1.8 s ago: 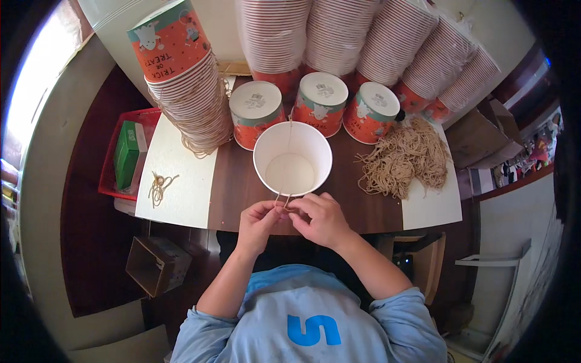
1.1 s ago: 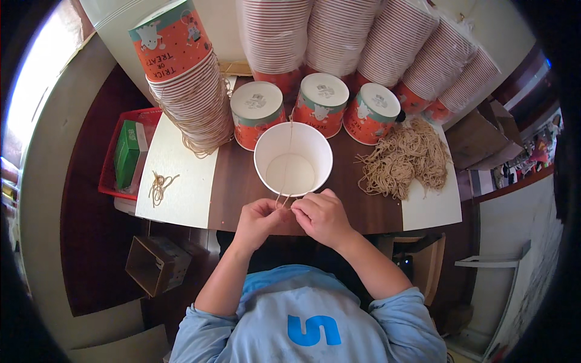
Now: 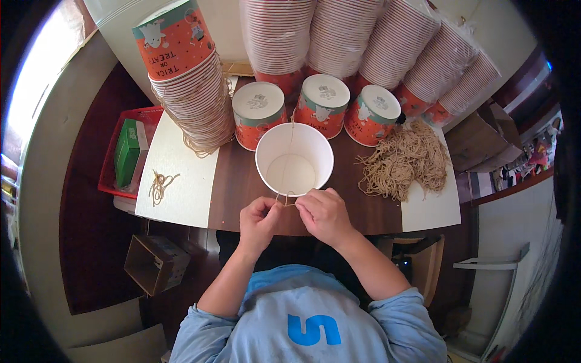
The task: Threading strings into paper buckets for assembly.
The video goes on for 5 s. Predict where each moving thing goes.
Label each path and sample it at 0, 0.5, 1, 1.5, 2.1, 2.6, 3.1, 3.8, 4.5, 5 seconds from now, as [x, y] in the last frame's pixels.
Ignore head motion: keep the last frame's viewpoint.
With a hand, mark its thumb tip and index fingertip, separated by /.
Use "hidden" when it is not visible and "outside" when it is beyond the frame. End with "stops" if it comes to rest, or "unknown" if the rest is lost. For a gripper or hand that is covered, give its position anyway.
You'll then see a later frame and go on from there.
orange Halloween paper bucket: [294, 160] [294, 160] [294, 162] [306, 172] [171, 75] [165, 12] [175, 35] stops
orange Halloween paper bucket: [260, 113] [260, 113] [260, 113] [260, 113] [260, 113] [260, 113] [256, 113] [287, 174] [290, 180] [290, 180]
tan twine string: [283, 197] [282, 196] [274, 195] [278, 161] hidden hidden hidden hidden hidden hidden
left hand: [279, 204]/[280, 208] [280, 210]/[277, 207] [260, 196]/[260, 197] [248, 183]/[253, 184] [142, 135]/[132, 66] [163, 37]/[132, 15] [181, 98]/[153, 85] [294, 218]/[300, 211] [317, 242]/[320, 233] [319, 219]/[321, 212]
right hand: [300, 206]/[300, 205] [296, 211]/[294, 201] [297, 204]/[300, 203] [322, 152]/[329, 131] [284, 118]/[239, 46] [200, 31]/outside [266, 128]/[266, 116] [342, 185]/[340, 183] [359, 158]/[364, 157] [398, 134]/[398, 132]

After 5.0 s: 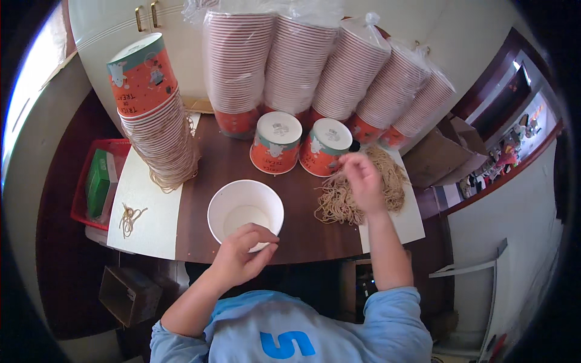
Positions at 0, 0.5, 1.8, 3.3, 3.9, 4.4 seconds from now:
orange Halloween paper bucket: [245, 213] [245, 213] [245, 213] [260, 225] [265, 217] [269, 211]
tan twine string: [340, 175] [270, 220] [265, 250] [286, 214] [289, 202] [247, 247]
left hand: [273, 248]/[274, 242] [252, 231]/[258, 227] [255, 267]/[260, 258] [219, 212]/[224, 208] [224, 226]/[225, 227] [227, 254]/[230, 257]
right hand: [345, 165]/[345, 163] [284, 221]/[287, 216] [271, 254]/[270, 253] [231, 211]/[233, 213] [233, 225]/[234, 219] [262, 260]/[256, 250]

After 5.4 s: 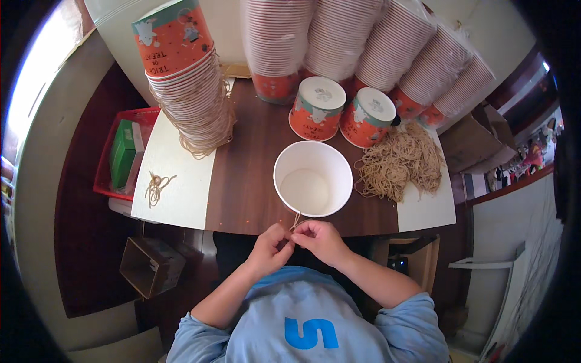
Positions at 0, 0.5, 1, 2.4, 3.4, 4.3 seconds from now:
orange Halloween paper bucket: [313, 179] [312, 179] [300, 173] [261, 171] [253, 169] [253, 169]
tan twine string: [296, 221] [300, 225] [288, 215] [275, 215] [268, 213] [266, 214]
left hand: [293, 242]/[292, 240] [291, 236]/[300, 218] [285, 217]/[282, 213] [269, 214]/[272, 216] [269, 215]/[271, 216] [271, 221]/[260, 212]
right hand: [294, 236]/[294, 234] [302, 235]/[302, 232] [300, 219]/[304, 217] [283, 208]/[284, 208] [276, 206]/[269, 209] [276, 208]/[269, 210]

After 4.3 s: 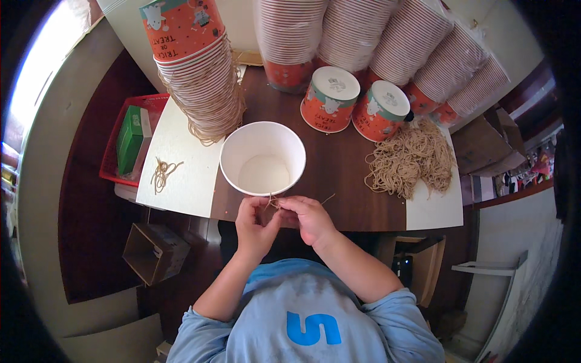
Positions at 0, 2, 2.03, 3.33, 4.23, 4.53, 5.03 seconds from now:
left hand: [279, 212]/[267, 202] [266, 206]/[265, 205] [265, 206]/[265, 205] [271, 205]/[271, 202] [271, 203]/[273, 202] [261, 203]/[266, 203] [265, 201]/[268, 206]

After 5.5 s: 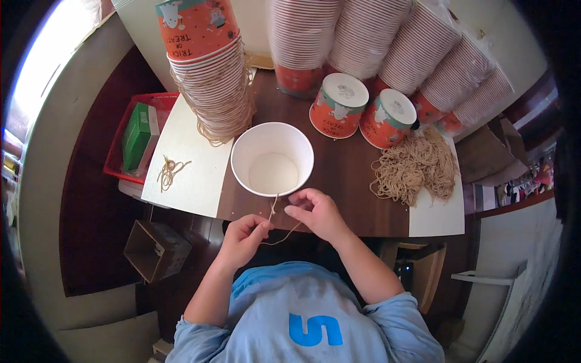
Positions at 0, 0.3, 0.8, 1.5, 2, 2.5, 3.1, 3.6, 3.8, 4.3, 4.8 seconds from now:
orange Halloween paper bucket: [272, 159] [272, 159] [277, 167] [333, 174] [333, 174] [333, 174] [333, 174] [328, 177] [323, 185] [335, 208] [329, 223]
tan twine string: [271, 221] [274, 222] [294, 219] [316, 171] [316, 192] [307, 191] [313, 204] [348, 193] [345, 199] [352, 219] [347, 232]
left hand: [268, 224]/[271, 227] [272, 226]/[273, 225] [280, 244]/[285, 240] [314, 182]/[308, 190] [298, 190]/[299, 204] [304, 183]/[311, 199] [306, 199]/[308, 210] [289, 174]/[282, 160] [286, 172]/[288, 161] [303, 176]/[313, 168] [311, 176]/[312, 173]
right hand: [289, 210]/[294, 203] [278, 214]/[277, 206] [308, 199]/[308, 195] [314, 201]/[307, 159] [336, 189]/[341, 173] [311, 198]/[305, 184] [319, 205]/[317, 200] [349, 156]/[351, 153] [345, 168]/[346, 167] [377, 189]/[375, 186] [369, 203]/[370, 200]

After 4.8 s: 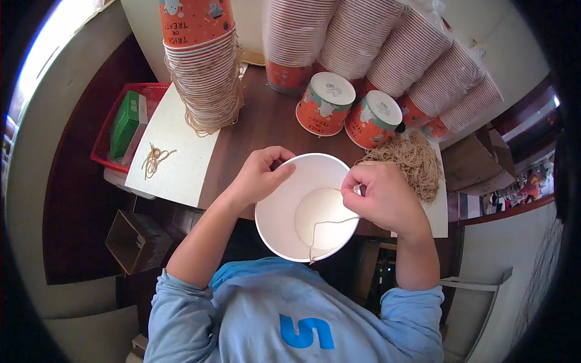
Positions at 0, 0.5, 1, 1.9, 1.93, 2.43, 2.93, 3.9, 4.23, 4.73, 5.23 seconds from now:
orange Halloween paper bucket: [307, 208] [304, 211] [305, 196] [308, 189] [308, 189] [308, 190] [311, 178] [328, 170] [326, 175] [323, 178] [319, 177]
tan twine string: [327, 222] [324, 222] [322, 203] [339, 196] [340, 196] [341, 196] [337, 169] [301, 203] [293, 196] [282, 196] [289, 186]
left hand: [293, 167]/[294, 165] [290, 169]/[290, 171] [274, 176]/[275, 165] [270, 191]/[266, 181] [270, 191]/[266, 181] [271, 192]/[266, 181] [271, 195]/[273, 188] [287, 194]/[293, 199] [289, 208]/[294, 202] [283, 209]/[286, 203] [281, 207]/[284, 203]
right hand: [349, 194]/[351, 192] [343, 194]/[346, 190] [332, 176]/[333, 172] [280, 184]/[282, 186] [280, 184]/[282, 186] [279, 183]/[282, 185] [280, 187]/[279, 188] [319, 212]/[317, 208] [298, 193]/[292, 190] [290, 195]/[290, 191] [299, 207]/[300, 201]

